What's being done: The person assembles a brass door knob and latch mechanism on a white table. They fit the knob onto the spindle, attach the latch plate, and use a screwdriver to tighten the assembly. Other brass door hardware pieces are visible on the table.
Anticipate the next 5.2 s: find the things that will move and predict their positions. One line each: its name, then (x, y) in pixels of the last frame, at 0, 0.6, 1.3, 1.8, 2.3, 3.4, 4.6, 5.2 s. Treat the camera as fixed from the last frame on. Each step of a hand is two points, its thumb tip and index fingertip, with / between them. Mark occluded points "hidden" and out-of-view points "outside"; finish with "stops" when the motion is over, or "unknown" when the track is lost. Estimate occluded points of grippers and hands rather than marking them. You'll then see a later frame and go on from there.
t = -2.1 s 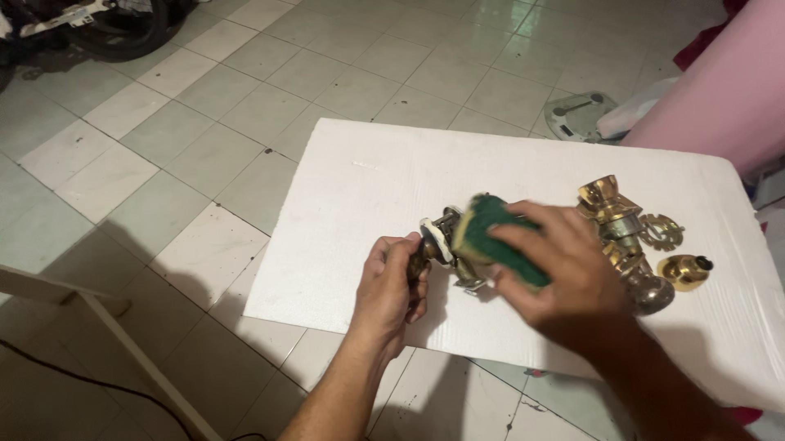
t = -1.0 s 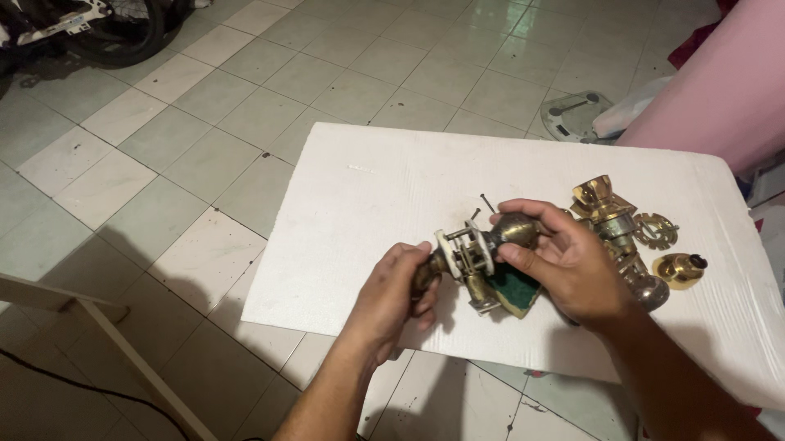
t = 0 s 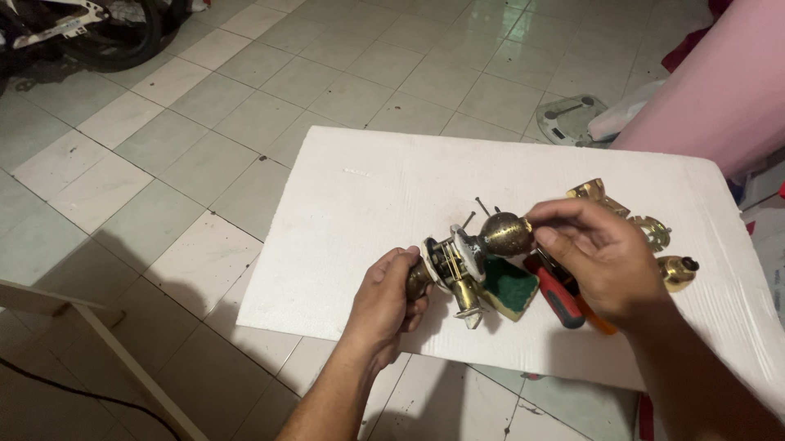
antique brass door knob and latch assembly: (453, 260) (460, 262) (464, 270) (465, 259) (474, 254) (467, 249) (456, 248) (461, 240)
left hand: (411, 255)/(419, 272) (418, 255)/(424, 275) (420, 259)/(425, 283) (425, 244)/(423, 270) (423, 246)/(431, 272) (413, 235)/(424, 252) (404, 235)/(417, 270) (405, 231)/(418, 267)
right hand: (544, 235)/(531, 222) (548, 236)/(539, 223) (547, 244)/(541, 236) (529, 261)/(511, 218) (526, 253)/(516, 219) (526, 249)/(507, 229) (542, 246)/(539, 236) (563, 228)/(549, 223)

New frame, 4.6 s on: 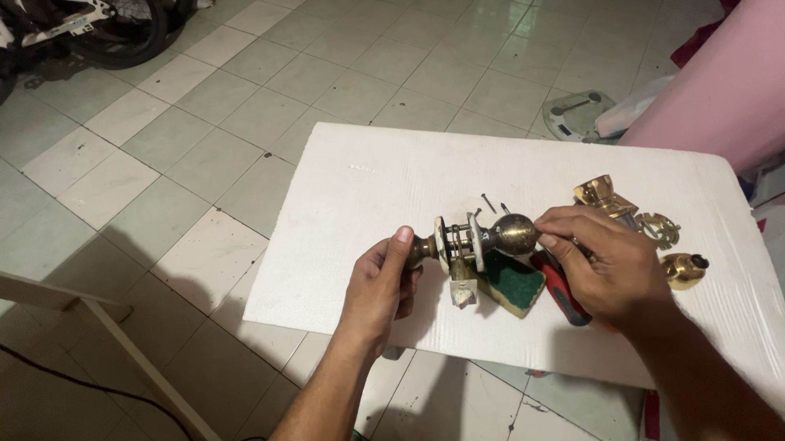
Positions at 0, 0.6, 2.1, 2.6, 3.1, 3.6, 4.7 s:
antique brass door knob and latch assembly: (459, 244) (464, 236) (474, 246) (477, 243) (472, 242) (485, 237) (474, 244)
left hand: (406, 231)/(419, 266) (407, 227)/(420, 263) (421, 232)/(429, 248) (430, 251)/(425, 234) (431, 245)/(428, 228) (449, 261)/(435, 215) (427, 239)/(434, 246)
right hand: (545, 242)/(542, 232) (566, 224)/(552, 219) (523, 256)/(510, 226) (530, 248)/(516, 220) (526, 249)/(511, 220) (538, 234)/(513, 217) (525, 250)/(512, 219)

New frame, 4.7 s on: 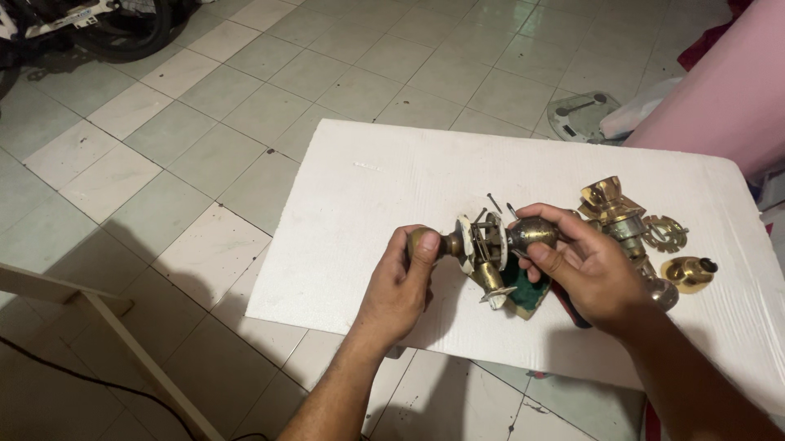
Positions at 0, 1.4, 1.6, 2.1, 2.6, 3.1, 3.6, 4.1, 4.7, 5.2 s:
antique brass door knob and latch assembly: (481, 244) (470, 239) (469, 239) (462, 229) (460, 228) (465, 231) (468, 232) (478, 245) (486, 253) (490, 260)
left hand: (434, 238)/(440, 246) (420, 228)/(432, 238) (421, 230)/(431, 236) (409, 226)/(427, 233) (407, 224)/(426, 234) (414, 227)/(431, 236) (416, 227)/(429, 235) (430, 232)/(437, 238) (438, 242)/(440, 233) (443, 245)/(444, 236)
right hand: (531, 251)/(519, 219) (553, 228)/(541, 224) (553, 232)/(541, 228) (526, 255)/(500, 261) (480, 301)/(477, 269) (480, 298)/(471, 283) (508, 314)/(493, 281) (525, 263)/(520, 227) (544, 232)/(508, 245) (538, 241)/(522, 254)

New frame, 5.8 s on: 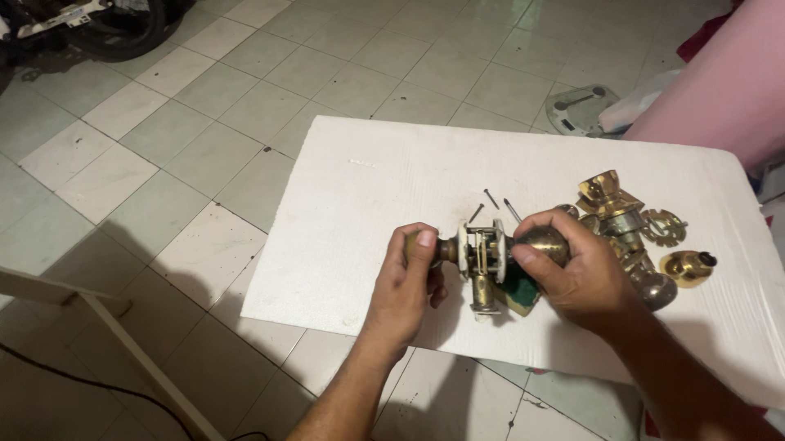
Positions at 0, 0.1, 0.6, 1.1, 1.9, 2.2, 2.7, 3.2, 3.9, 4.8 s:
antique brass door knob and latch assembly: (481, 251) (474, 249) (456, 243) (463, 244) (453, 239) (450, 243) (449, 248) (450, 242) (460, 252) (459, 239)
left hand: (426, 236)/(439, 245) (418, 229)/(435, 246) (401, 225)/(423, 250) (410, 228)/(426, 240) (401, 224)/(417, 248) (401, 225)/(416, 245) (407, 231)/(415, 237) (404, 228)/(416, 239) (413, 228)/(422, 254) (419, 241)/(415, 209)
right hand: (519, 252)/(520, 243) (517, 260)/(514, 232) (554, 240)/(540, 233) (550, 229)/(549, 254) (534, 237)/(520, 239) (529, 251)/(519, 251) (531, 246)/(529, 261) (500, 246)/(490, 223) (499, 227)/(489, 248) (492, 239)/(478, 231)

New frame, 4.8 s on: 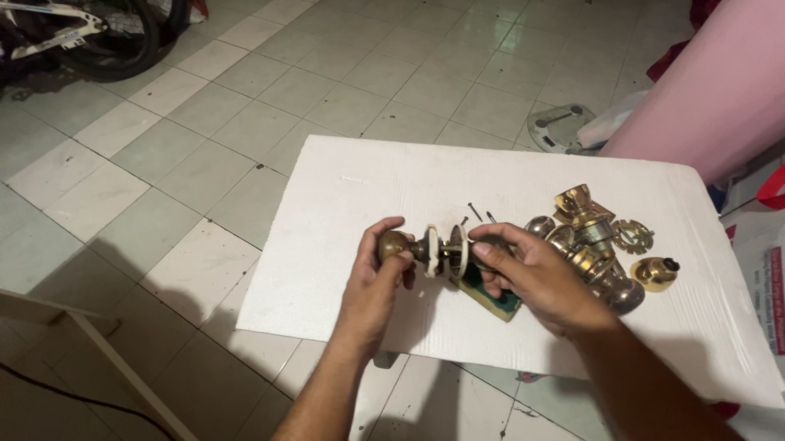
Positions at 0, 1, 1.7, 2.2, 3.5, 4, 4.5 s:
antique brass door knob and latch assembly: (445, 251) (449, 258) (447, 264) (444, 266) (440, 261) (434, 257) (426, 273)
left hand: (407, 253)/(404, 222) (413, 242)/(416, 249) (409, 248)/(409, 267) (405, 248)/(407, 268) (409, 247)/(402, 263) (400, 250)/(404, 258) (390, 257)/(412, 253)
right hand: (476, 251)/(464, 243) (484, 232)/(465, 255) (482, 238)/(470, 259) (477, 238)/(470, 269) (487, 260)/(465, 251) (480, 271)/(480, 238) (454, 308)/(464, 253)

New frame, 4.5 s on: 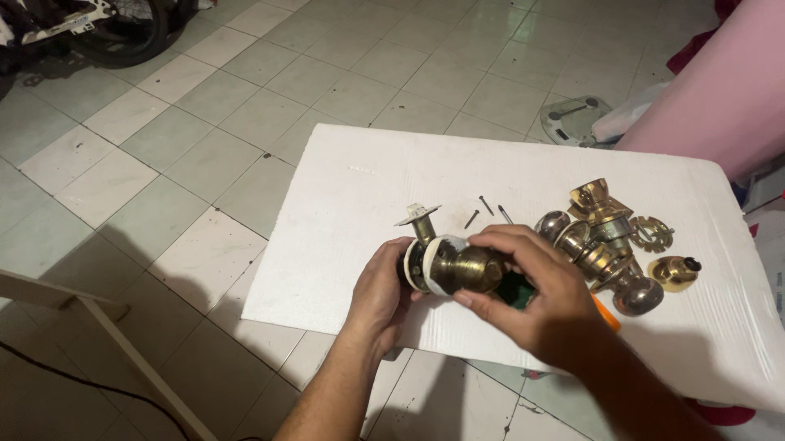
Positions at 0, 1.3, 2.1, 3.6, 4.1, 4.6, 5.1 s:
antique brass door knob and latch assembly: (435, 265) (455, 249) (466, 266) (440, 269) (436, 265) (436, 271) (422, 256)
left hand: (399, 248)/(420, 244) (421, 246)/(422, 238) (427, 256)/(434, 250) (411, 245)/(433, 249) (405, 243)/(429, 248) (410, 246)/(432, 249) (398, 244)/(423, 250)
right hand: (465, 302)/(477, 245) (505, 249)/(498, 221) (478, 297)/(487, 248) (428, 305)/(466, 233) (421, 300)/(464, 247) (422, 312)/(460, 252) (454, 289)/(477, 216)

